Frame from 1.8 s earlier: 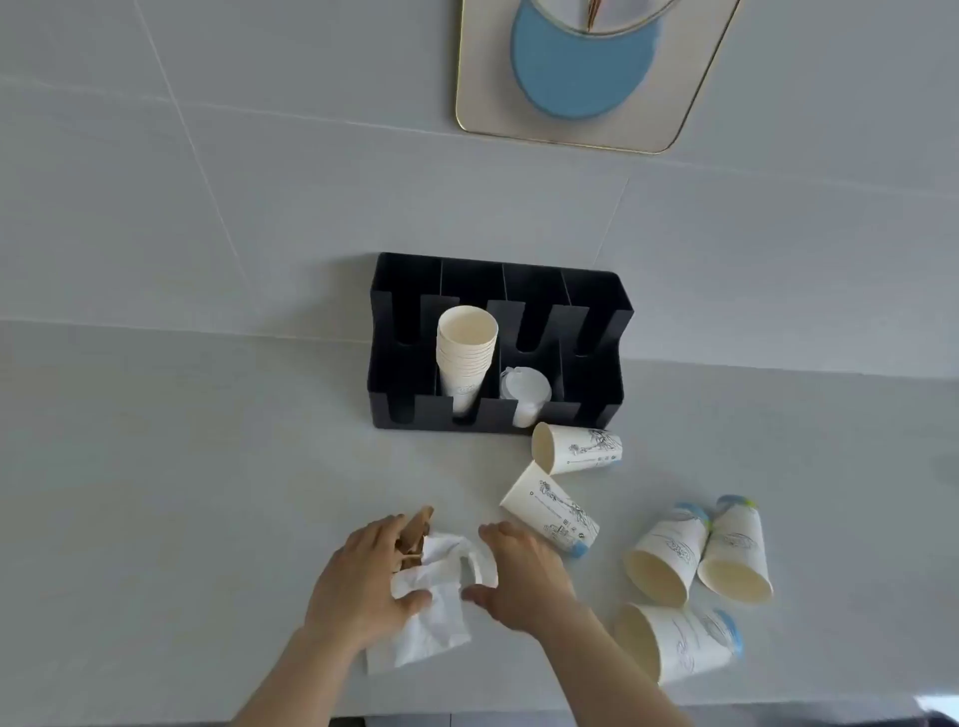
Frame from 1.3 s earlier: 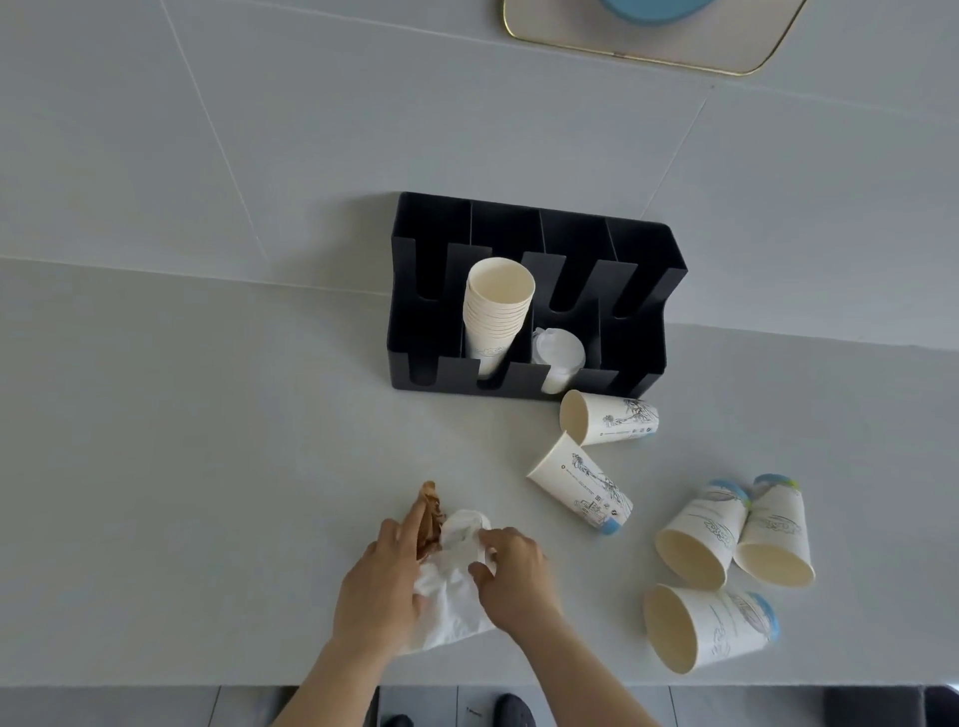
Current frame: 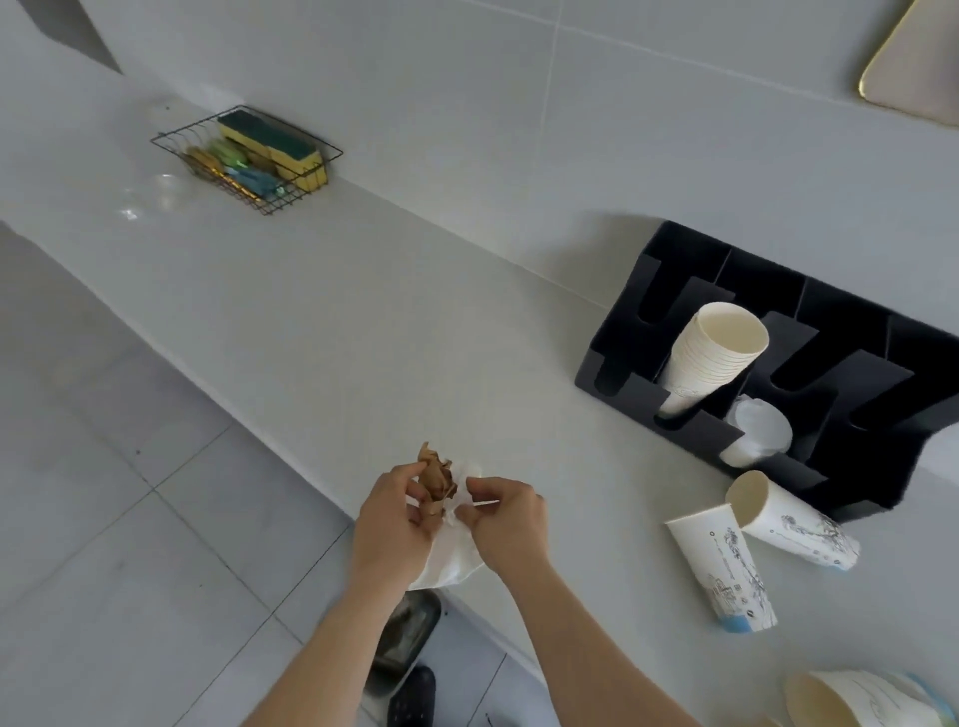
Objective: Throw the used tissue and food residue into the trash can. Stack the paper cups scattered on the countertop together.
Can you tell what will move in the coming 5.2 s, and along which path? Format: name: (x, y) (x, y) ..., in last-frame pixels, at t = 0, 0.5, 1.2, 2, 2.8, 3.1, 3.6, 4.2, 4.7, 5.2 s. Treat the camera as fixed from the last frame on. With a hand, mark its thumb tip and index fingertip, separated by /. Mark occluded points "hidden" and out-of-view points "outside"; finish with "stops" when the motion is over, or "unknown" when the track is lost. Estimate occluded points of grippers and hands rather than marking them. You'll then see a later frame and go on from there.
white tissue with food residue: (445, 522) (312, 584) (365, 645) (361, 631) (361, 631) (361, 631) hidden hidden hidden hidden
white printed paper cup: (862, 703) (862, 703) (862, 703) (862, 703) (862, 703) (862, 703) (862, 703) (862, 703) (862, 703) (809, 660)
left hand: (436, 509)/(432, 471) (296, 584)/(283, 544) (358, 640)/(345, 616) (351, 635)/(331, 610) (257, 613)/(236, 582) (251, 571)/(227, 531) (473, 443)/(455, 390) (736, 525)/(708, 461) (743, 557)/(699, 512) (731, 557)/(699, 500)
right hand: (463, 510)/(465, 485) (325, 568)/(319, 557) (367, 632)/(368, 614) (370, 626)/(379, 595) (285, 612)/(303, 576) (290, 558)/(308, 522) (553, 473)/(572, 452) (850, 617)/(877, 592) outside/(886, 668) (830, 701)/(832, 617)

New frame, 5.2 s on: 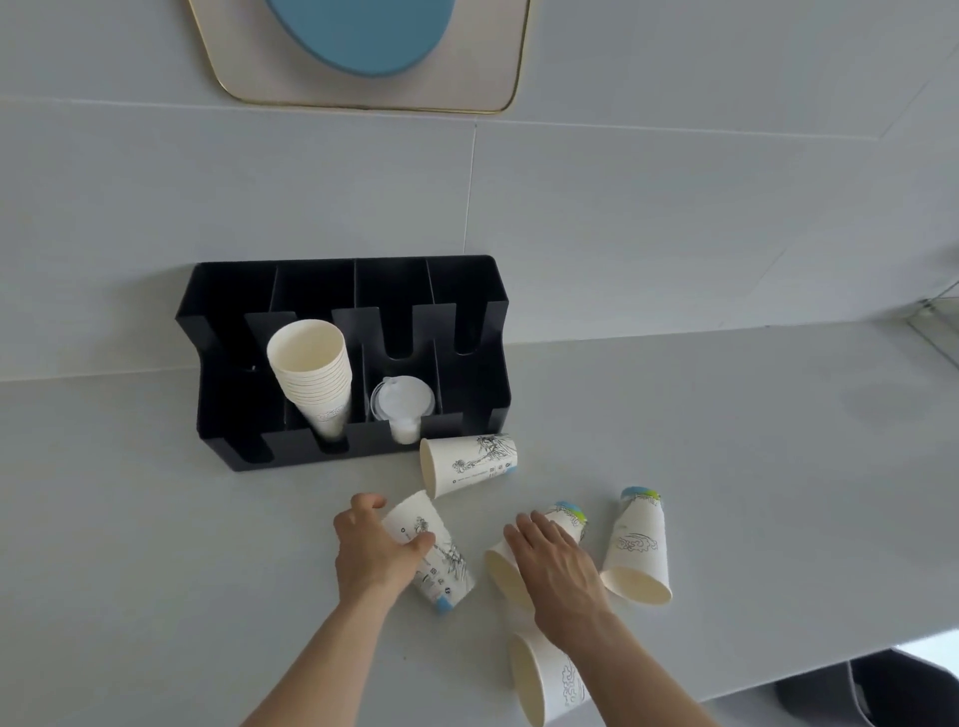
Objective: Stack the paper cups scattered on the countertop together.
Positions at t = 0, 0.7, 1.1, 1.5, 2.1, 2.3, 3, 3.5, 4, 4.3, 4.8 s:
white printed paper cup: (429, 550) (393, 547) (386, 568) (379, 599) (384, 596) (387, 604) (391, 592) (392, 594) hidden hidden hidden
white printed paper cup: (527, 555) (484, 514) (398, 489) (380, 566) (386, 566) (389, 570) hidden hidden hidden hidden hidden
white printed paper cup: (550, 678) (550, 678) (550, 678) (550, 678) (550, 678) (543, 662) (390, 546) (390, 567) (425, 564) (451, 568) (458, 576)
white printed paper cup: (638, 547) (638, 547) (638, 547) (638, 547) (638, 547) (638, 547) (638, 547) (638, 547) (638, 547) (638, 547) (578, 523)
left hand: (429, 537)/(385, 506) (408, 575)/(356, 491) (424, 596)/(364, 525) (415, 608)/(345, 519) (418, 608)/(363, 527) (420, 613)/(368, 531) (422, 619)/(361, 539) (424, 608)/(364, 517) (450, 608)/(402, 524) (474, 613)/(423, 526) (478, 617)/(423, 530)
right hand: (541, 584)/(511, 522) (474, 562)/(493, 491) (373, 544)/(425, 440) (383, 593)/(405, 507) outside/(513, 602) (531, 703)/(508, 605) (371, 591)/(412, 466) (394, 588)/(422, 497) (602, 552)/(584, 497) (693, 583)/(638, 511) (579, 571)/(580, 489)

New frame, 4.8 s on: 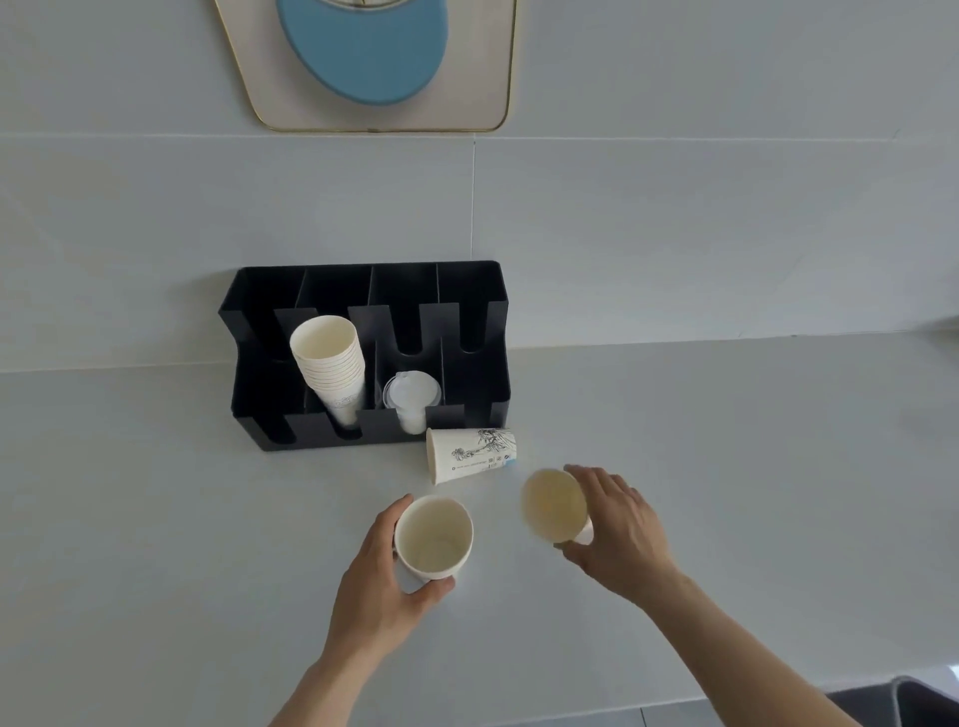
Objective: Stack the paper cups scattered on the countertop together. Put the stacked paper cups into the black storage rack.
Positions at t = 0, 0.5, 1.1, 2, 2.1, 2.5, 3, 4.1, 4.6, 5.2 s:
white printed paper cup: hidden hidden hidden hidden hidden hidden hidden (382, 549) (337, 434) (285, 274)
white printed paper cup: (433, 538) (410, 548) hidden hidden hidden hidden hidden hidden hidden hidden
white printed paper cup: (559, 507) (416, 486) (419, 529) (371, 506) (370, 505) (369, 505) (363, 525) hidden hidden hidden
white printed paper cup: (470, 453) (470, 453) (470, 453) (470, 453) (455, 461) (418, 419) (357, 458) (366, 506) (315, 363) (252, 177)
left hand: (456, 584)/(411, 501) (443, 577)/(394, 508) (446, 570)/(393, 485) (399, 545)/(347, 475) (399, 546)/(347, 475) (399, 545)/(350, 475) (403, 546)/(355, 479) (344, 521)/(353, 514) (293, 366)/(309, 376) (233, 175)/(248, 199)
right hand: (560, 553)/(564, 476) (410, 533)/(433, 442) (426, 556)/(434, 475) (443, 490)/(438, 422) (442, 496)/(437, 435) (412, 460)/(438, 395) (360, 499)/(393, 429) (417, 497)/(402, 487) (389, 362)/(365, 358) (339, 182)/(328, 191)

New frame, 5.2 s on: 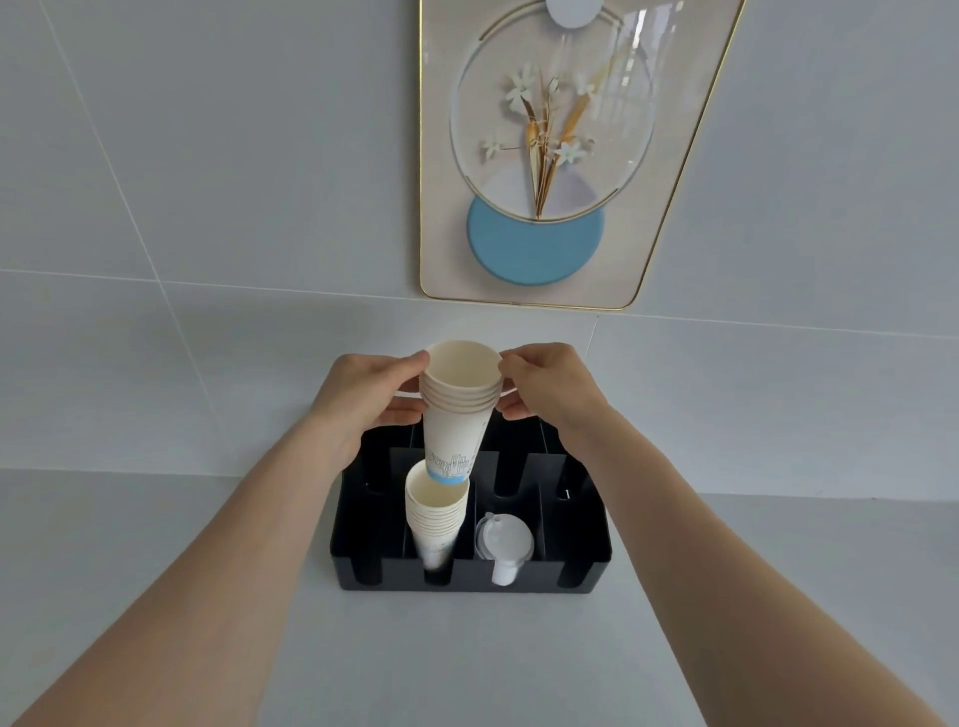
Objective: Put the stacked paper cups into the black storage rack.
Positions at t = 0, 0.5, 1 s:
white printed paper cup: (453, 442) (437, 475) hidden
white printed paper cup: (462, 369) (442, 422) (437, 458)
left hand: (428, 355)/(432, 373) (414, 413)/(419, 420) (407, 451)/(409, 451)
right hand: (511, 363)/(496, 367) (485, 423)/(468, 420) (472, 458)/(461, 449)

